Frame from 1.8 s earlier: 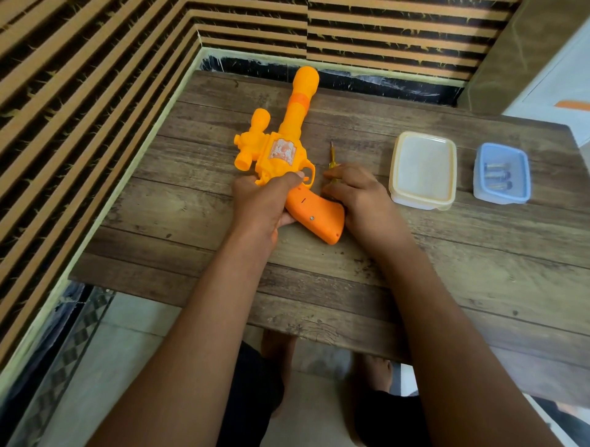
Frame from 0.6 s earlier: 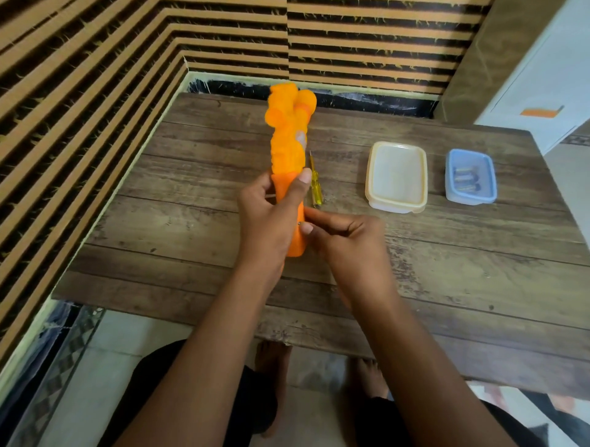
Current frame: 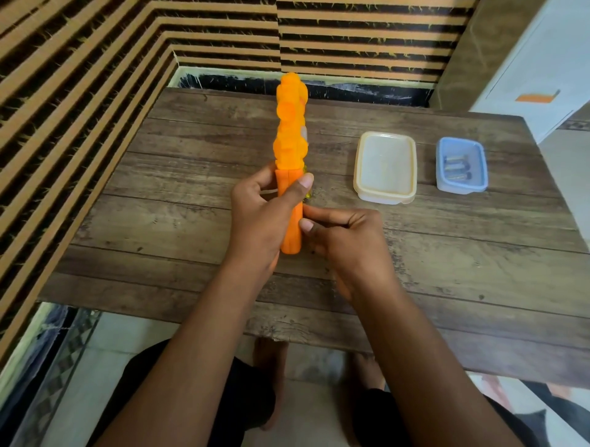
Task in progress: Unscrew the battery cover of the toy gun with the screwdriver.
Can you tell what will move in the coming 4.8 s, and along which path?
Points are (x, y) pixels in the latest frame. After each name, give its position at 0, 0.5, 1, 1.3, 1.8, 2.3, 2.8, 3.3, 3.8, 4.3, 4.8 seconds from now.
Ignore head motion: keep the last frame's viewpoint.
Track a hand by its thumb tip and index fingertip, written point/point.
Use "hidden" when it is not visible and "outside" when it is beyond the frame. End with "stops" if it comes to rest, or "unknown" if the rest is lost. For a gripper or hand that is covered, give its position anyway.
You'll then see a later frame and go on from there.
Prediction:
orange toy gun: (290, 152) (291, 151) (298, 154) (306, 152) (327, 153) (321, 150) (313, 144) (252, 158) (253, 162) (262, 162) (270, 160)
orange battery cover: hidden hidden hidden hidden hidden hidden hidden (290, 220) (292, 226) (301, 215) (296, 207)
left hand: (306, 178)/(303, 179) (305, 177)/(303, 177) (310, 182)/(303, 188) (323, 181)/(314, 189) (339, 190)/(307, 156) (335, 182)/(299, 152) (328, 177)/(303, 162) (279, 186)/(269, 191) (282, 185)/(272, 181) (289, 179)/(287, 182) (289, 176)/(287, 189)
right hand: (301, 225)/(300, 210) (303, 225)/(303, 210) (307, 227)/(304, 215) (315, 234)/(305, 222) (315, 242)/(303, 223) (312, 239)/(299, 215) (316, 233)/(313, 222) (336, 242)/(342, 240) (328, 234)/(347, 233) (302, 221)/(311, 202) (304, 221)/(304, 203)

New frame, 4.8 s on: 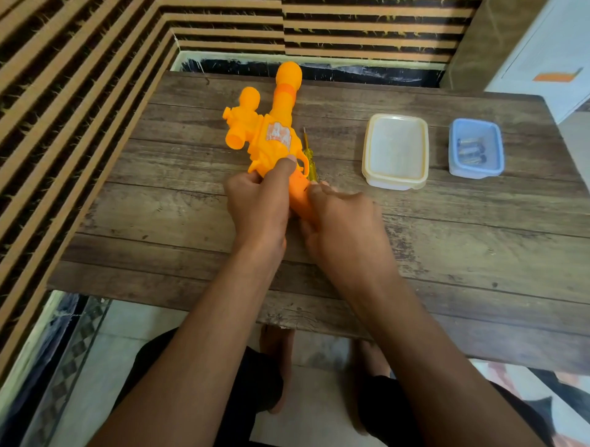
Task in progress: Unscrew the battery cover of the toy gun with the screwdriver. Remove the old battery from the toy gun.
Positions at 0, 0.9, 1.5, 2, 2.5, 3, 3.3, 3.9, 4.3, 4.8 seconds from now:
orange toy gun: (276, 145) (270, 148) (272, 148) (273, 149) (271, 149) (253, 147) (240, 146) stops
yellow screwdriver: (309, 159) (309, 159) (309, 159) (309, 159) (309, 159) (309, 159) (309, 159) (301, 154) (309, 168) (307, 172)
orange battery cover: (302, 194) (306, 199) (379, 197) (393, 216) (388, 226) (399, 226) stops
AA battery: hidden hidden (316, 198) (318, 200) (319, 201) (295, 201) (280, 201) stops
AA battery: hidden hidden (314, 207) (316, 207) (315, 208) (292, 209) (275, 209) stops
left hand: (295, 161)/(293, 175) (288, 163)/(285, 186) (290, 165)/(289, 171) (291, 166)/(289, 171) (291, 167)/(285, 169) (270, 164)/(257, 167) (256, 163)/(249, 161) (260, 167)/(250, 167) stops
right hand: (310, 208)/(310, 189) (318, 227)/(319, 219) (379, 201)/(372, 193) (383, 224)/(381, 205) (390, 248)/(369, 215) (335, 193)/(323, 195) (306, 178)/(296, 172) (325, 175)/(318, 168) (345, 163)/(330, 154) (335, 153)/(326, 154)

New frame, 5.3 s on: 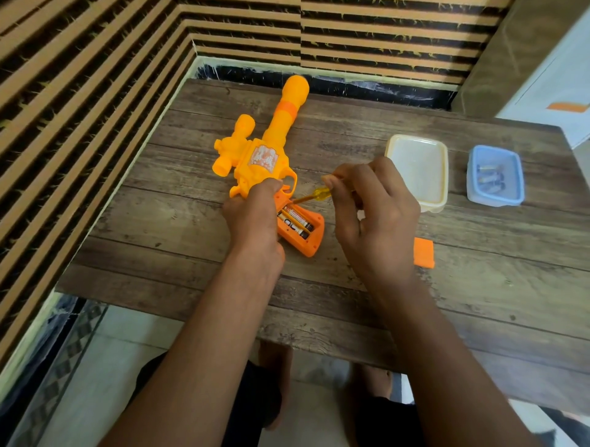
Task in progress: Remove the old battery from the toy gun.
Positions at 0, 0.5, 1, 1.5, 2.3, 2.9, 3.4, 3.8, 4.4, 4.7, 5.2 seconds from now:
yellow screwdriver: (318, 194) (323, 189) (321, 184) (304, 167) (291, 154) (323, 164) (293, 159) (284, 158) (310, 156) (304, 155) (298, 149)
left hand: (282, 183)/(267, 180) (287, 184)/(272, 181) (287, 187)/(270, 184) (278, 173)/(270, 179) (270, 168)/(275, 180) (267, 166)/(266, 181) (270, 166)/(268, 179) (275, 165)/(276, 177) (275, 165)/(274, 179) (274, 166)/(274, 178) (276, 170)/(276, 182)
right hand: (340, 175)/(341, 177) (326, 179)/(333, 174) (320, 171)/(332, 171) (303, 147)/(310, 139) (268, 127)/(276, 127) (336, 130)/(342, 137) (281, 141)/(285, 126) (262, 142)/(271, 125) (306, 126)/(312, 122) (296, 133)/(302, 123) (284, 120)/(290, 116)

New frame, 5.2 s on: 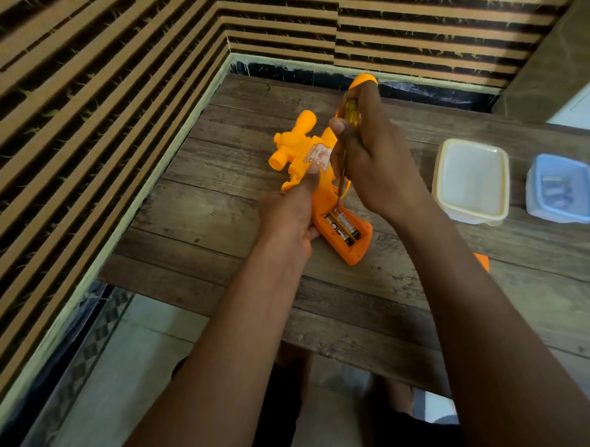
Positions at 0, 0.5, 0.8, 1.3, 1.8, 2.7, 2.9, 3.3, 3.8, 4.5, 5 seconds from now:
orange toy gun: (316, 162) (318, 164) (319, 163) (320, 163) (320, 164) (320, 164) (321, 164) (310, 165) (322, 163) (316, 162) (302, 156)
yellow screwdriver: (347, 149) (346, 152) (349, 153) (353, 153) (354, 157) (354, 159) (358, 169) (328, 155) (365, 121) (356, 183) (343, 184)
AA battery: (341, 231) (340, 233) (340, 233) (340, 233) (339, 234) (338, 233) (337, 233) (340, 233) (337, 231) (334, 228) (326, 223)
left hand: (319, 170)/(317, 182) (319, 171)/(314, 183) (321, 169)/(312, 184) (321, 172)/(315, 185) (322, 171)/(315, 185) (320, 170)/(313, 183) (319, 169)/(316, 183) (324, 170)/(321, 183) (319, 165)/(313, 181) (314, 167)/(315, 179) (300, 160)/(302, 178)
right hand: (339, 119)/(344, 115) (337, 116)/(343, 112) (342, 117)/(348, 116) (346, 117)/(351, 116) (347, 116)/(350, 121) (357, 121)/(356, 117) (367, 137)/(367, 127) (317, 119)/(319, 118) (364, 78)/(364, 82) (339, 190)/(345, 178) (349, 191)/(351, 188)

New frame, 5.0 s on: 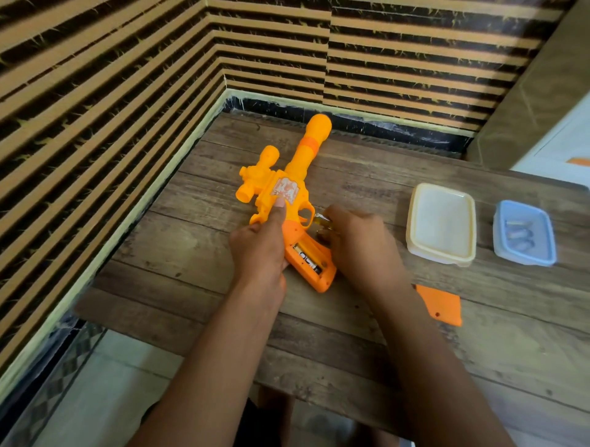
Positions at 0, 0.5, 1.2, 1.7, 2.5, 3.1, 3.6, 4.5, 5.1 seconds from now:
orange toy gun: (285, 195) (283, 196) (283, 195) (281, 195) (284, 197) (284, 197) (278, 189) (260, 186) (254, 183)
yellow screwdriver: (324, 222) (345, 208) (341, 221) (359, 236) (379, 234) (326, 244) (344, 238) (305, 194) (311, 185)
AA battery: (307, 260) (306, 258) (307, 257) (304, 257) (308, 245) (317, 259) (327, 246) stops
left hand: (284, 198)/(284, 216) (283, 197)/(283, 214) (283, 197)/(284, 217) (283, 199)/(281, 212) (285, 202)/(282, 213) (284, 201)/(285, 211) (281, 194)/(282, 234) (265, 188)/(267, 227) (260, 186)/(267, 204)
right hand: (329, 229)/(331, 226) (335, 212)/(339, 206) (325, 217)/(337, 208) (354, 231)/(368, 213) (392, 231)/(416, 221) (314, 263)/(313, 230) (332, 243)/(340, 233) (323, 202)/(303, 193) (322, 200)/(306, 189)

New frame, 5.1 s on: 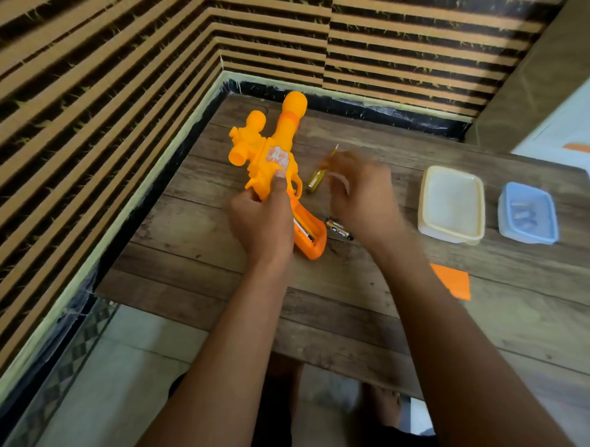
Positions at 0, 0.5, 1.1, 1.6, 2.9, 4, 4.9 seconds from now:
orange toy gun: (275, 165) (287, 162) (293, 154) (340, 168) (339, 145) (294, 162) (279, 185)
AA battery: (304, 230) (317, 224) hidden hidden hidden (361, 213) (350, 238)
left hand: (279, 169)/(288, 186) (301, 175)/(295, 170) (312, 156)/(306, 145) (372, 181)/(322, 141) (371, 166)/(313, 120) (283, 173)/(295, 169) (268, 188)/(274, 213)
right hand: (339, 182)/(323, 172) (316, 245)/(320, 215) (329, 236)/(332, 208) (336, 247)/(311, 228) (334, 263)/(313, 226) (363, 227)/(350, 212) (355, 239)/(349, 235)

